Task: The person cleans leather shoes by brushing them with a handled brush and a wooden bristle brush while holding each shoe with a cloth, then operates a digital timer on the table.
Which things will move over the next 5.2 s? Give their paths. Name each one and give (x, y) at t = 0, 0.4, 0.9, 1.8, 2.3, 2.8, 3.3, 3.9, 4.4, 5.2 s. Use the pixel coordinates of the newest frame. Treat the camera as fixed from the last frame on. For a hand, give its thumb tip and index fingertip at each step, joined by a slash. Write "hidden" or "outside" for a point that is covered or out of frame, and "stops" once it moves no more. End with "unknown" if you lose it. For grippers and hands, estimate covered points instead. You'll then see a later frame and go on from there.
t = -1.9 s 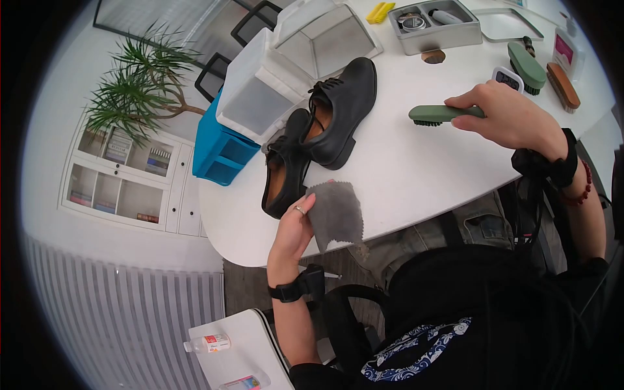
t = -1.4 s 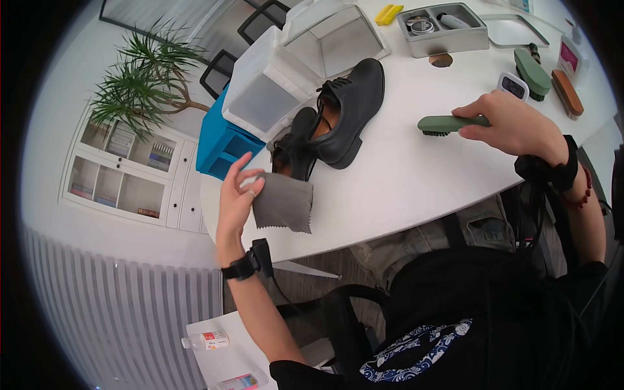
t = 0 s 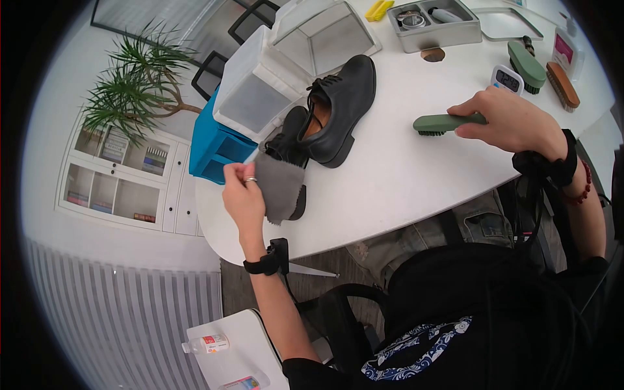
green long-handled shoe brush: (448, 123) (447, 124) (453, 116) (447, 83) (442, 94) (452, 79) (410, 117) (419, 98) (409, 110) (396, 148)
gray cloth with zigzag edges: (279, 187) (288, 181) (271, 189) (384, 178) (388, 176) (338, 211) hidden hidden hidden hidden
black leather lace-up shoe: (289, 144) (287, 154) (290, 154) (412, 127) (407, 131) (408, 134) (391, 155) (391, 152) (390, 152) (391, 168)
left hand: (245, 163)/(239, 168) (283, 184)/(276, 184) (266, 194)/(259, 191) (374, 186)/(368, 187) (381, 181)/(377, 181) (387, 195)/(389, 186) (405, 199)/(402, 196) (406, 198)/(403, 192) (406, 198)/(403, 191) (411, 201)/(409, 193)
right hand: (466, 131)/(458, 112) (467, 132)/(458, 113) (470, 123)/(461, 105) (466, 97)/(455, 78) (461, 112)/(452, 102) (468, 93)/(460, 82) (443, 141)/(426, 110) (444, 124)/(430, 93) (439, 134)/(424, 105) (433, 179)/(413, 140)

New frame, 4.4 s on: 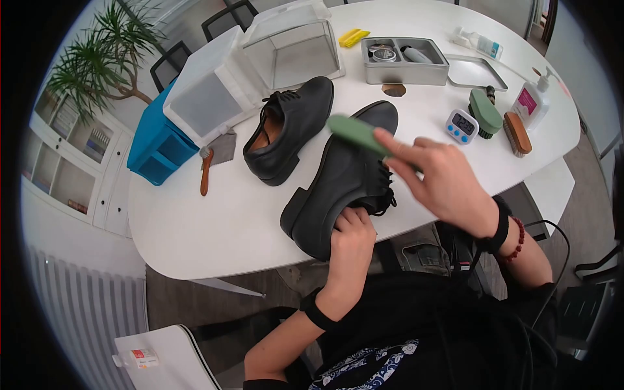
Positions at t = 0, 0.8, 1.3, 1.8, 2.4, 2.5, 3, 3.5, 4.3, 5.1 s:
green long-handled shoe brush: (369, 138) (350, 174) (358, 156) (353, 168) (329, 247) (345, 194) (345, 195) (332, 223) (357, 163) (354, 180)
black leather lace-up shoe: (339, 177) (337, 193) (338, 184) (336, 190) (344, 176) (347, 166) (347, 165) (345, 177) (339, 188) (346, 161)
right hand: (395, 165)/(384, 136) (383, 208)/(369, 168) (388, 192)/(375, 152) (384, 202)/(370, 163) (371, 271)/(338, 240) (387, 226)/(362, 185) (385, 225)/(359, 187) (374, 255)/(342, 219) (390, 197)/(374, 161) (386, 215)/(374, 182)

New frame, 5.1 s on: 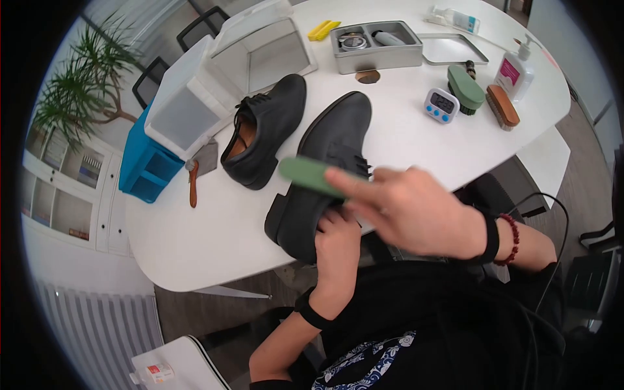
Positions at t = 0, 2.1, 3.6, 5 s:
green long-handled shoe brush: (322, 177) (335, 153) (365, 110) (317, 174)
black leather lace-up shoe: (322, 156) (313, 177) (321, 169) (317, 190)
right hand: (359, 209)/(343, 176) (365, 177)/(349, 142) (386, 140)/(373, 115) (356, 198)/(328, 166)

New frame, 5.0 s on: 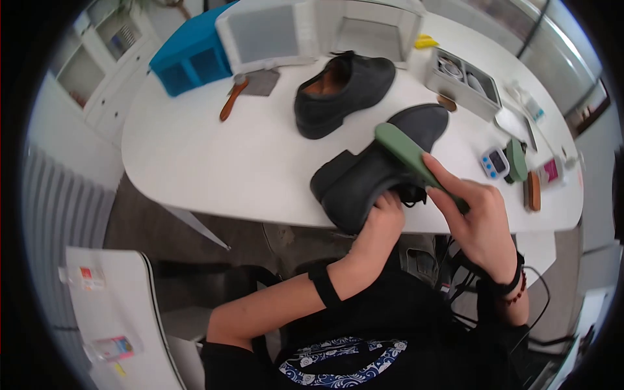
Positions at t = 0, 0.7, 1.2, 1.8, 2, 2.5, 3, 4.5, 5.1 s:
green long-handled shoe brush: (413, 157) (345, 207) (355, 202) (402, 181) (390, 194) (404, 186) (412, 182) (431, 161) (418, 170)
black leather lace-up shoe: (375, 171) (389, 163) (384, 165) (366, 175) (383, 154) (386, 154) (394, 150) (409, 135) (404, 140)
left hand: (374, 204)/(374, 196) (389, 211)/(389, 196) (400, 207)/(405, 202) (373, 205)/(373, 199) (376, 205)/(381, 204) (374, 207)/(375, 203) (374, 202)/(376, 198) (365, 187)/(375, 180) (369, 186)/(375, 179)
right hand: (435, 197)/(429, 157) (388, 245)/(365, 204) (393, 245)/(376, 201) (426, 226)/(421, 185) (420, 231)/(411, 190) (426, 223)/(422, 183) (429, 219)/(427, 181) (440, 201)/(441, 166) (433, 208)/(432, 170)

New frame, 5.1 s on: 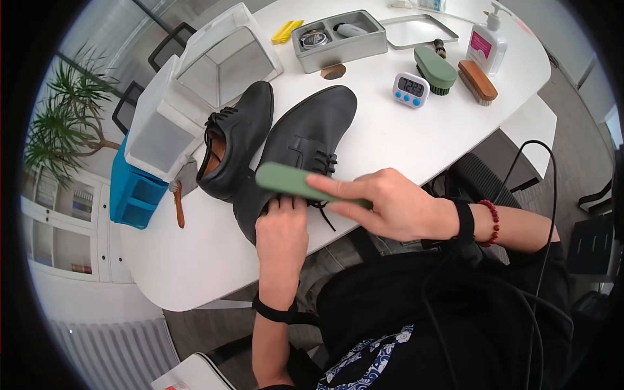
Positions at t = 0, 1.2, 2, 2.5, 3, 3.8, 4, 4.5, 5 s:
green long-handled shoe brush: (302, 183) hidden (335, 125) (334, 128) (337, 120) (313, 152) (311, 142) (328, 93) (313, 165)
gray cloth with zigzag edges: hidden (277, 207) (278, 205) (280, 208) (270, 207) (283, 213) (286, 213) (295, 215) (296, 217)
black leather lace-up shoe: (295, 152) (288, 160) (283, 162) (280, 163) (283, 163) (296, 170) (295, 164) (301, 162) (306, 181)
left hand: (293, 213)/(295, 204) (272, 210)/(266, 209) (272, 205)/(263, 208) (276, 206)/(265, 209) (268, 207)/(257, 212) (277, 186)/(291, 194) (278, 186)/(291, 195) (286, 190)/(297, 196) (291, 190)/(300, 201)

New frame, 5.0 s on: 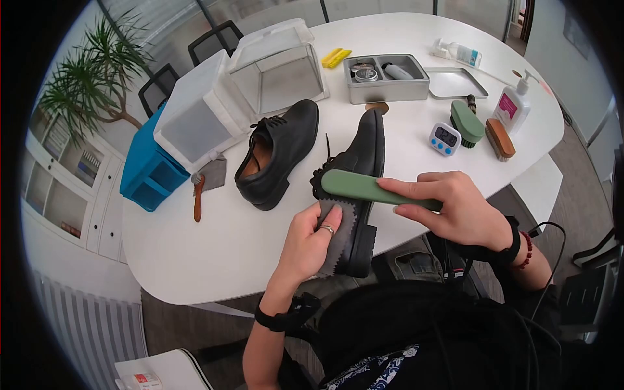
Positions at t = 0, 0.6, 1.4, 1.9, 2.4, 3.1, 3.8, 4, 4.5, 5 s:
green long-handled shoe brush: (373, 189) (373, 187) (376, 173) (378, 172) (391, 168) (392, 157) (393, 158) (391, 163) (385, 168) (376, 166)
gray cloth with zigzag edges: (337, 233) (318, 226) (322, 231) (322, 231) (322, 232) (319, 231) (317, 230) (318, 230) (291, 273) (333, 239)
black leather lace-up shoe: (353, 203) (335, 197) (332, 186) (333, 186) (335, 186) (332, 186) (330, 185) (331, 185) (322, 193) (332, 201)
left hand: (339, 208)/(342, 220) (318, 218)/(305, 228) (324, 235)/(308, 235) (322, 233)/(311, 235) (321, 234)/(309, 236) (320, 232)/(306, 237) (315, 231)/(304, 234) (316, 230)/(305, 233) (333, 242)/(334, 235) (343, 251)/(342, 245)
right hand: (405, 205)/(388, 176) (406, 212)/(389, 184) (395, 195)/(386, 172) (398, 190)/(387, 167) (410, 183)/(399, 163) (409, 180)/(400, 161) (410, 181)/(401, 161) (409, 180)/(399, 160) (401, 188)/(389, 164) (397, 187)/(386, 162)

